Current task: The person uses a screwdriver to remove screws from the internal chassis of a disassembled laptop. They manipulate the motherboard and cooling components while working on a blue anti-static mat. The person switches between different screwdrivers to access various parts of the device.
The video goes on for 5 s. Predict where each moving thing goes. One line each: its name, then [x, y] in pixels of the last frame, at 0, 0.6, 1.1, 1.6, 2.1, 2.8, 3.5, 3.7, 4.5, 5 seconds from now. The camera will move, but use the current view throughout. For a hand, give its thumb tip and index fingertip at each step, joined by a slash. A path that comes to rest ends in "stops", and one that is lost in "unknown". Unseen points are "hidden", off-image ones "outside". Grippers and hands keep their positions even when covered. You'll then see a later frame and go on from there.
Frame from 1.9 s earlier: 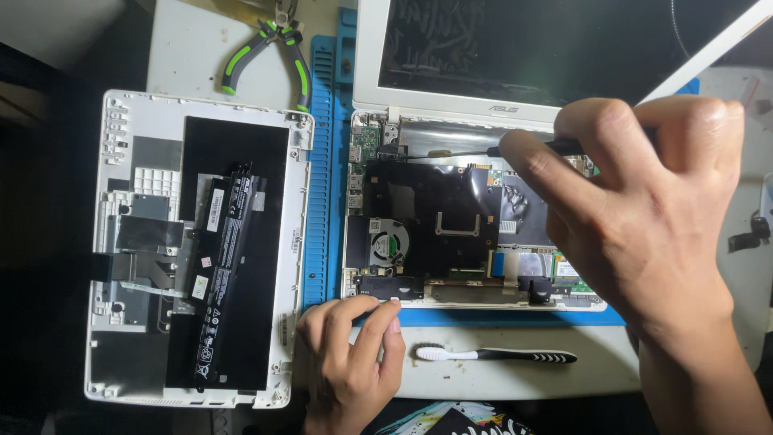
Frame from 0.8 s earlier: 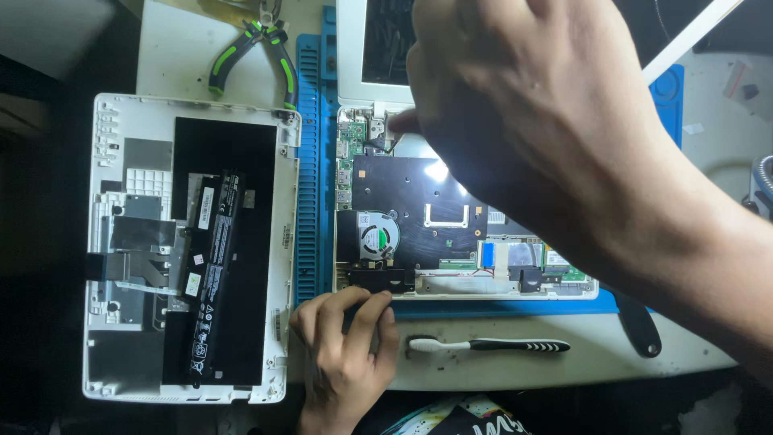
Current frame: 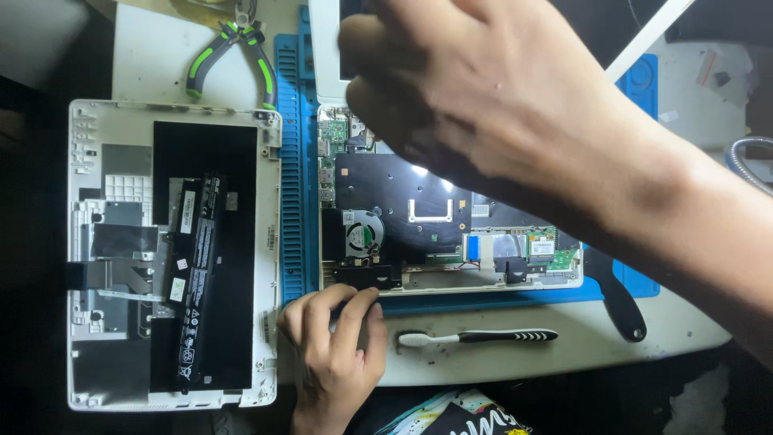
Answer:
black precision screwdriver with yellow tape on its shaft: hidden hidden hidden hidden [446, 121] [524, 270] [579, 392] [597, 339] [629, 201] [625, 202]
left hand: [373, 305]/[375, 292] [375, 309]/[373, 296] [377, 308]/[373, 296] [377, 310]/[375, 295] [373, 308]/[367, 289] [412, 301]/[410, 291] [509, 335]/[508, 338] [511, 336]/[507, 302] [454, 297]/[448, 278] [443, 288]/[447, 286]
right hand: [364, 79]/[420, 95] [352, 67]/[413, 89] [421, 55]/[433, 110] [446, 65]/[417, 67] [493, 89]/[496, 93] [567, 265]/[563, 258] [575, 343]/[528, 319] [590, 270]/[591, 265] [667, 201]/[656, 187] [635, 212]/[647, 211]

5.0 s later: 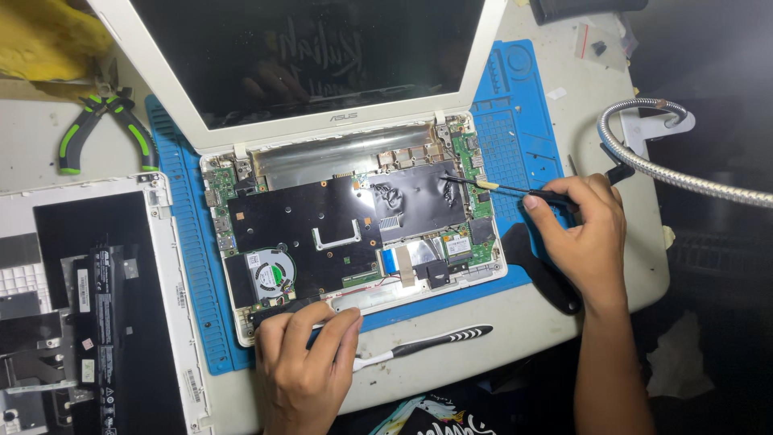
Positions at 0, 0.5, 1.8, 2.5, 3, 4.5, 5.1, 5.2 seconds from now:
black precision screwdriver with yellow tape on its shaft: [523, 192] [431, 213] [183, 175] [224, 207] [405, 336] [392, 337] stops
left hand: [354, 315]/[354, 313] [348, 322]/[349, 314] [342, 332]/[340, 316] [336, 333]/[340, 317] [273, 333]/[290, 320] [210, 244]/[213, 198] [212, 250]/[209, 205] [212, 249]/[211, 206]
right hand: [533, 200]/[544, 197] [469, 214]/[465, 208] [212, 114]/[215, 146] [254, 215]/[273, 183] [424, 330]/[423, 317] [233, 193]/[232, 191] [232, 189]/[230, 191] [230, 183]/[236, 189]

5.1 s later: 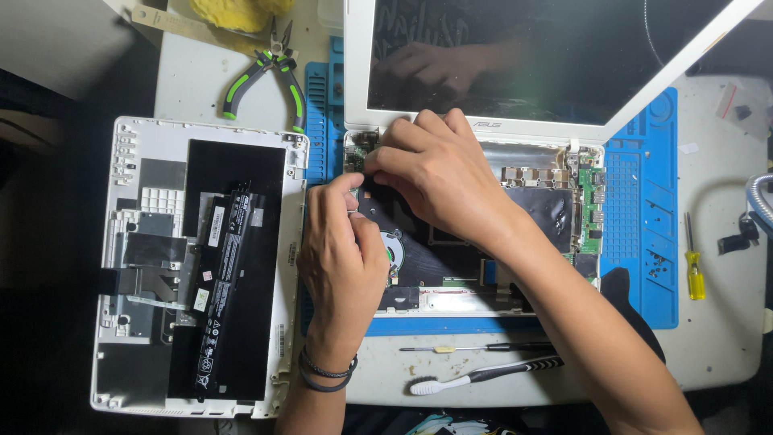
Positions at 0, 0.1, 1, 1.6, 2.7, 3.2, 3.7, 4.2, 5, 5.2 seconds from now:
black and white toothbrush: [487, 373] [487, 373] [487, 373] [487, 373] [487, 373] [492, 380] [481, 253] [495, 304] [483, 369] [485, 366]
left hand: [350, 222]/[358, 180] [350, 221]/[360, 181] [351, 218]/[363, 181] [353, 219]/[365, 180] [347, 224]/[358, 188] [347, 226]/[353, 185] [358, 246]/[371, 202] [374, 263]/[379, 211] [352, 236]/[355, 206] [353, 228]/[355, 202]
right hand: [376, 169]/[374, 171] [376, 163]/[379, 170] [376, 166]/[385, 162] [387, 159]/[385, 148] [494, 356]/[498, 342] [500, 380]/[505, 370] [518, 265]/[513, 267] [524, 316]/[519, 297] [514, 378]/[499, 363] [528, 368]/[515, 352]

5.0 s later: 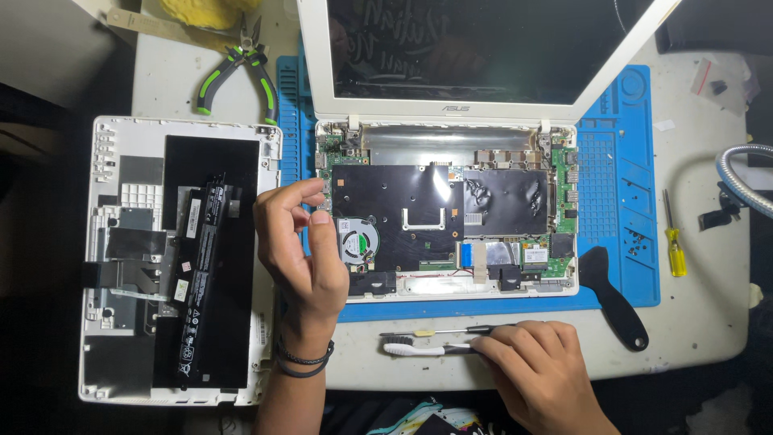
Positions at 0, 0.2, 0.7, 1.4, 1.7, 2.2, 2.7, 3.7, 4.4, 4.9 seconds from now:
black precision screwdriver with yellow tape on its shaft: [463, 330] [463, 324] [471, 319] [487, 318] [418, 179] [389, 133] [379, 132] [339, 134] [328, 110] hidden
right hand: [494, 358]/[478, 343] [506, 347]/[494, 331] [526, 323]/[527, 314] [556, 319]/[534, 302] [457, 180]/[452, 169] [494, 133]/[439, 125] [456, 122]/[418, 124] [347, 113]/[363, 114] [398, 19]/[386, 81] [285, 106]/[319, 58]

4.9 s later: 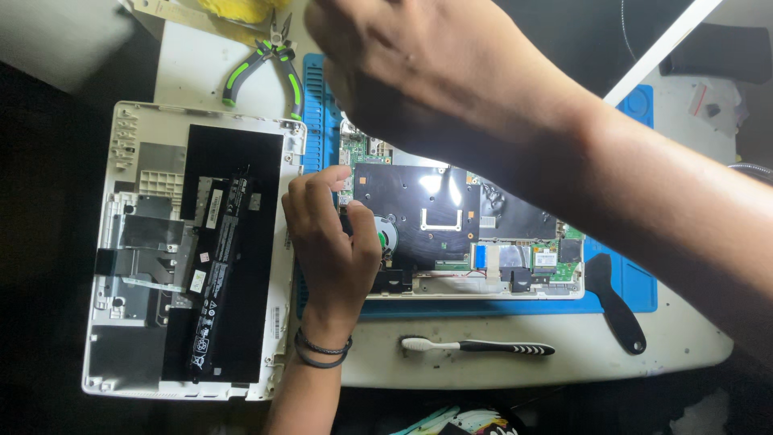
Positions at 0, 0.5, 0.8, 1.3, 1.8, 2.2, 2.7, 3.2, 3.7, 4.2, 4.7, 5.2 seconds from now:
black precision screwdriver with yellow tape on its shaft: hidden hidden hidden hidden hidden hidden [409, 114] [418, 231] [424, 277] [613, 237] [623, 224] [469, 165]
left hand: [349, 211]/[348, 180] [348, 212]/[346, 178] [349, 211]/[346, 178] [348, 208]/[345, 176] [350, 207]/[345, 177] [350, 206]/[344, 176] [353, 187]/[336, 163] [378, 196]/[383, 186] [390, 211]/[387, 219] [381, 200]/[379, 175] [368, 208]/[364, 175] [346, 219]/[334, 167]

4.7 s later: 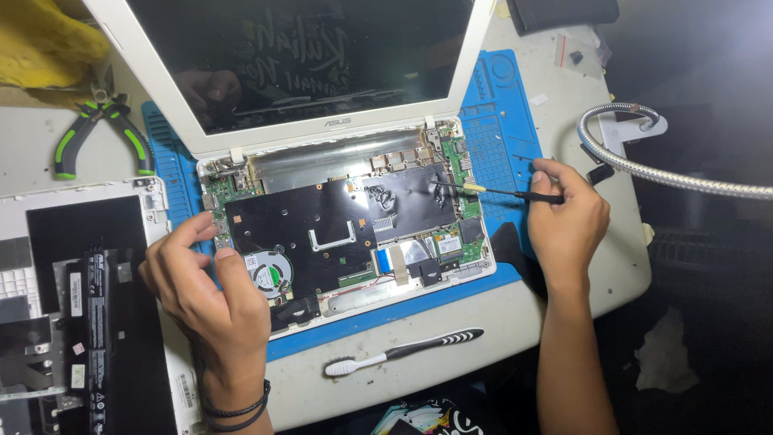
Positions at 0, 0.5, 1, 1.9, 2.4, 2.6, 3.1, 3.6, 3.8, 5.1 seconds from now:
black precision screwdriver with yellow tape on its shaft: [511, 193] [296, 190] [233, 203] hidden hidden hidden hidden hidden hidden hidden
left hand: [223, 255]/[209, 221] [206, 271]/[173, 222] [206, 271]/[173, 221] [207, 278]/[181, 226] [215, 284]/[193, 276] [209, 279]/[172, 228] [213, 285]/[186, 240] [213, 280]/[181, 224] [217, 284]/[180, 223] [215, 280]/[186, 242]
right hand: [543, 180]/[535, 166] [329, 172]/[333, 177] [277, 162]/[264, 180] [117, 132]/[160, 157] [131, 165]/[157, 159] [127, 161]/[162, 166] [133, 142]/[161, 135] [234, 131]/[275, 178] [182, 132]/[248, 183] [92, 171]/[81, 166]

